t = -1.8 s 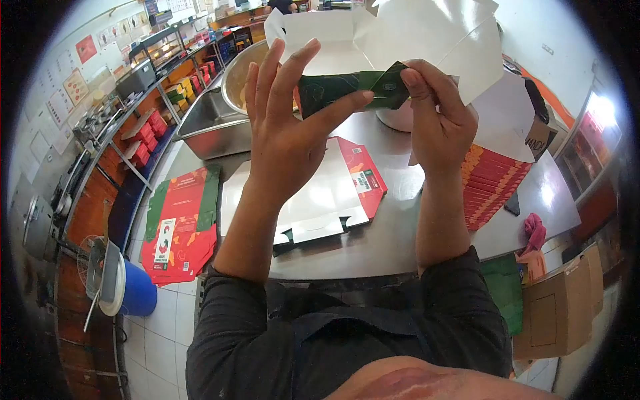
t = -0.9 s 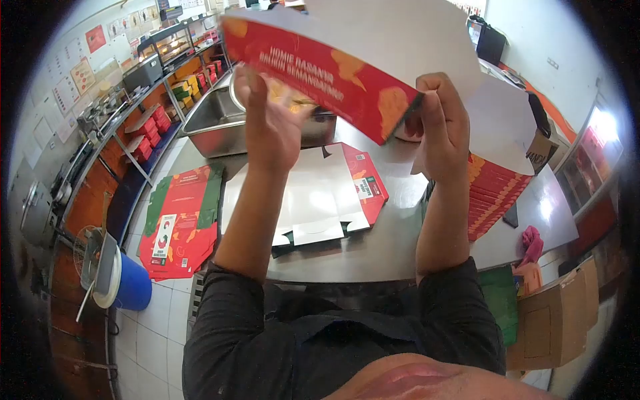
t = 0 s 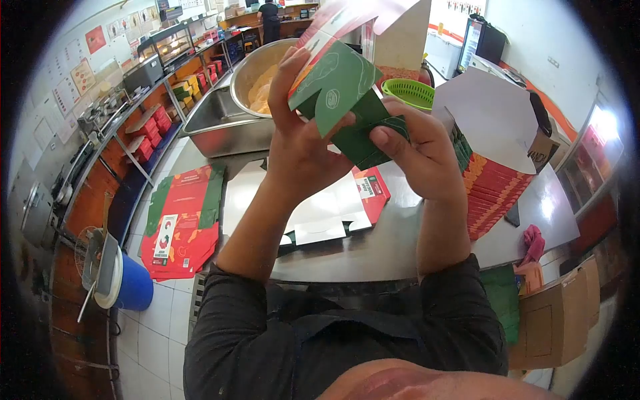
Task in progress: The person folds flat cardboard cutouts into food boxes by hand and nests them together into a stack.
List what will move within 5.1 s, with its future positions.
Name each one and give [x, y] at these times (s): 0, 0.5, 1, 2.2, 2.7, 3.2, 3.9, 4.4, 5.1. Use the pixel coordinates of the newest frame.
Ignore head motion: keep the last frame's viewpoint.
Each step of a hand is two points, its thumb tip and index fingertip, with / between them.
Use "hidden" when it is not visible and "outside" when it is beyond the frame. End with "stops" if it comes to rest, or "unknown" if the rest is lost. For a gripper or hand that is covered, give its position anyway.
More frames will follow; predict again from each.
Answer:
red and green cardboard food box: [348, 88] [321, 98] [344, 89] [379, 146] [388, 127] [388, 117] [388, 120] [389, 124] [542, 143]
left hand: [364, 134]/[360, 98] [345, 130]/[319, 95] [355, 137]/[335, 97] [363, 189]/[385, 150] [359, 180]/[382, 167] [362, 171]/[378, 160] [358, 166]/[382, 153] [362, 172]/[389, 156] [411, 196]/[412, 130]
right hand: [372, 135]/[362, 123] [371, 125]/[381, 109] [365, 120]/[379, 105] [409, 121]/[409, 112] [415, 137]/[413, 134] [401, 134]/[382, 126] [396, 125]/[387, 120] [394, 132]/[392, 130] [585, 158]/[581, 128]

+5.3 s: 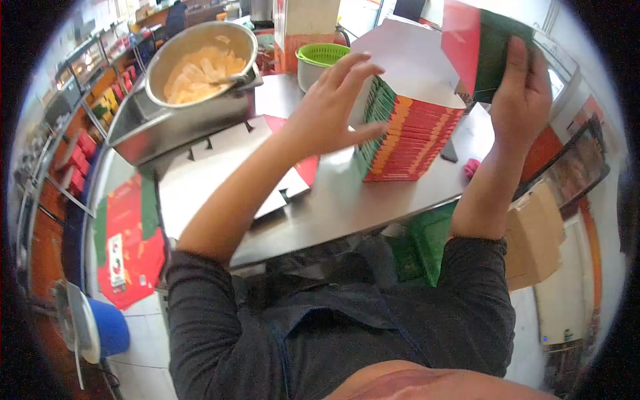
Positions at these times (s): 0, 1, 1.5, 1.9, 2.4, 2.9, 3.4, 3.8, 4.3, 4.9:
red and green cardboard food box: [485, 50] [391, 90] [396, 97] [390, 95] [399, 103] [417, 96] [414, 93] [413, 100] [413, 103] [414, 97]
left hand: [385, 126]/[381, 72] [425, 151]/[420, 132] [405, 143]/[413, 132] [402, 148]/[415, 136] [410, 150]/[410, 126] [421, 141]/[420, 119] [416, 129]/[419, 114] [418, 117]/[420, 90] [416, 133]/[406, 102] [423, 165]/[412, 131]
right hand: [518, 41]/[509, 32] [397, 84]/[407, 75] [400, 105]/[406, 93] [394, 95]/[405, 91] [385, 100]/[390, 96] [427, 69]/[428, 69] [425, 70]/[429, 72] [430, 75]/[433, 79] [436, 102]/[434, 91] [430, 112]/[429, 94]

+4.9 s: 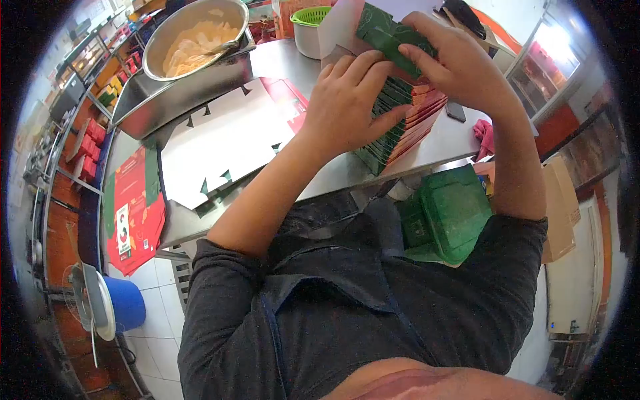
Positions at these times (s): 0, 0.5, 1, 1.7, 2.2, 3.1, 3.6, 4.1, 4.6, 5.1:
red and green cardboard food box: [388, 35] [384, 40] [379, 42] [379, 43] [377, 44] [400, 55] [390, 70] [393, 69] [391, 65] [382, 68]
left hand: [407, 107]/[391, 71] [398, 106]/[386, 74] [396, 101]/[378, 73] [401, 110]/[370, 72] [403, 119]/[373, 68] [351, 59]/[337, 50] [444, 64]/[463, 58] [437, 60]/[445, 59] [440, 57]/[444, 56] [429, 58]/[440, 59]
right hand: [406, 48]/[405, 32] [404, 55]/[405, 42] [402, 59]/[400, 47] [394, 54]/[396, 42] [371, 46]/[379, 43] [453, 35]/[449, 35] [470, 81]/[458, 71] [464, 94]/[452, 77] [462, 96]/[451, 81] [459, 98]/[454, 86]

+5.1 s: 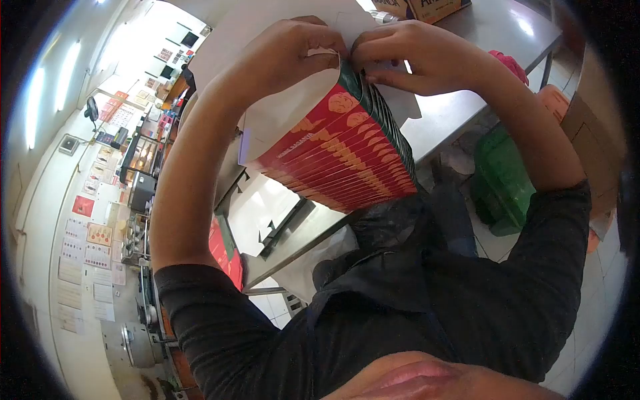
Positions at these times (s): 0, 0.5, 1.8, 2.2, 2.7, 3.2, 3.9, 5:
red and green cardboard food box: [295, 105] [305, 108] [294, 100] [292, 105] [298, 99] [300, 104] [310, 58] [310, 58]
stack of nested red food boxes: [340, 148] [344, 147] [340, 159] [343, 160] [344, 158] [344, 162] [360, 111] [360, 111]
left hand: [324, 60]/[337, 50] [336, 71]/[365, 45] [263, 147]/[263, 140] [269, 148]/[263, 148] [272, 153]/[263, 147] [259, 160]/[246, 130] [292, 161]/[269, 139] [274, 241]/[276, 232]
right hand: [375, 75]/[364, 66] [376, 52]/[373, 46] [350, 57]/[357, 69] [309, 72]/[341, 78] [369, 33]/[364, 68] [375, 54]/[352, 57] [402, 122]/[410, 73] [288, 218]/[276, 213]

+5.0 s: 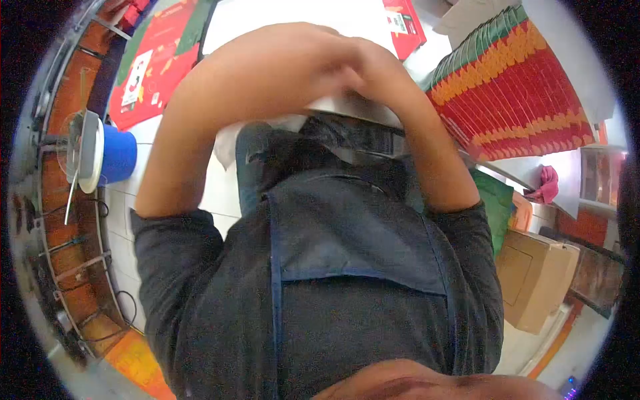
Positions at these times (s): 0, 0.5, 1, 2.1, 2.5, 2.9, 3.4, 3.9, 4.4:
red and green cardboard food box: [300, 12] [296, 12] [296, 11] outside outside [284, 22] [325, 22] [327, 20] [313, 37]
left hand: [331, 85]/[339, 75] [307, 47]/[302, 40] [305, 45]/[302, 37] [270, 26]/[268, 19] [280, 38]/[284, 45] [132, 29]/outside [284, 38]/[288, 13] [295, 34]/[303, 22] [298, 74]/[318, 31]
right hand: [334, 64]/[321, 44] [331, 48]/[328, 41] [329, 46]/[329, 41] [305, 85]/[300, 23] [424, 21]/outside [358, 95]/[358, 69] [407, 97]/[387, 43] [382, 105]/[369, 70] [353, 131]/[347, 93]

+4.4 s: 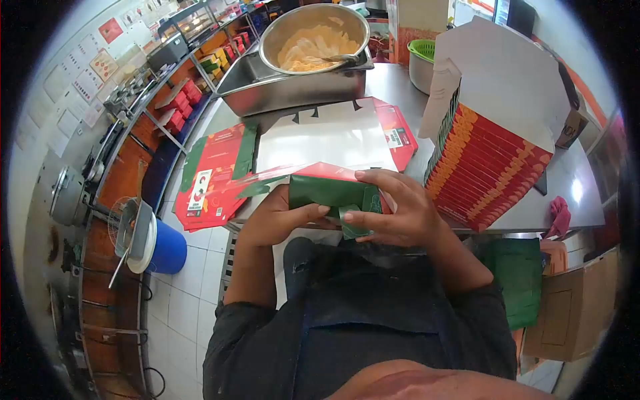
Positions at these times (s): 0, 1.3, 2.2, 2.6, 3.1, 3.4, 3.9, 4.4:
red and green cardboard food box: [325, 190] [343, 192] [348, 150] [331, 170] [319, 166] [317, 161] [321, 128] [310, 117]
left hand: [322, 207]/[330, 178] [343, 204]/[349, 187] [293, 170]/[320, 148] [322, 201]/[325, 161] [314, 200]/[296, 162] [324, 187]/[274, 150] [286, 166]/[288, 149] [285, 165]/[294, 152]
right hand: [360, 237]/[348, 216] [357, 228]/[352, 204] [341, 192]/[349, 184] [345, 157]/[337, 124] [350, 127]/[352, 104] [360, 121]/[370, 99] [353, 129]/[362, 110] [333, 126]/[338, 109]

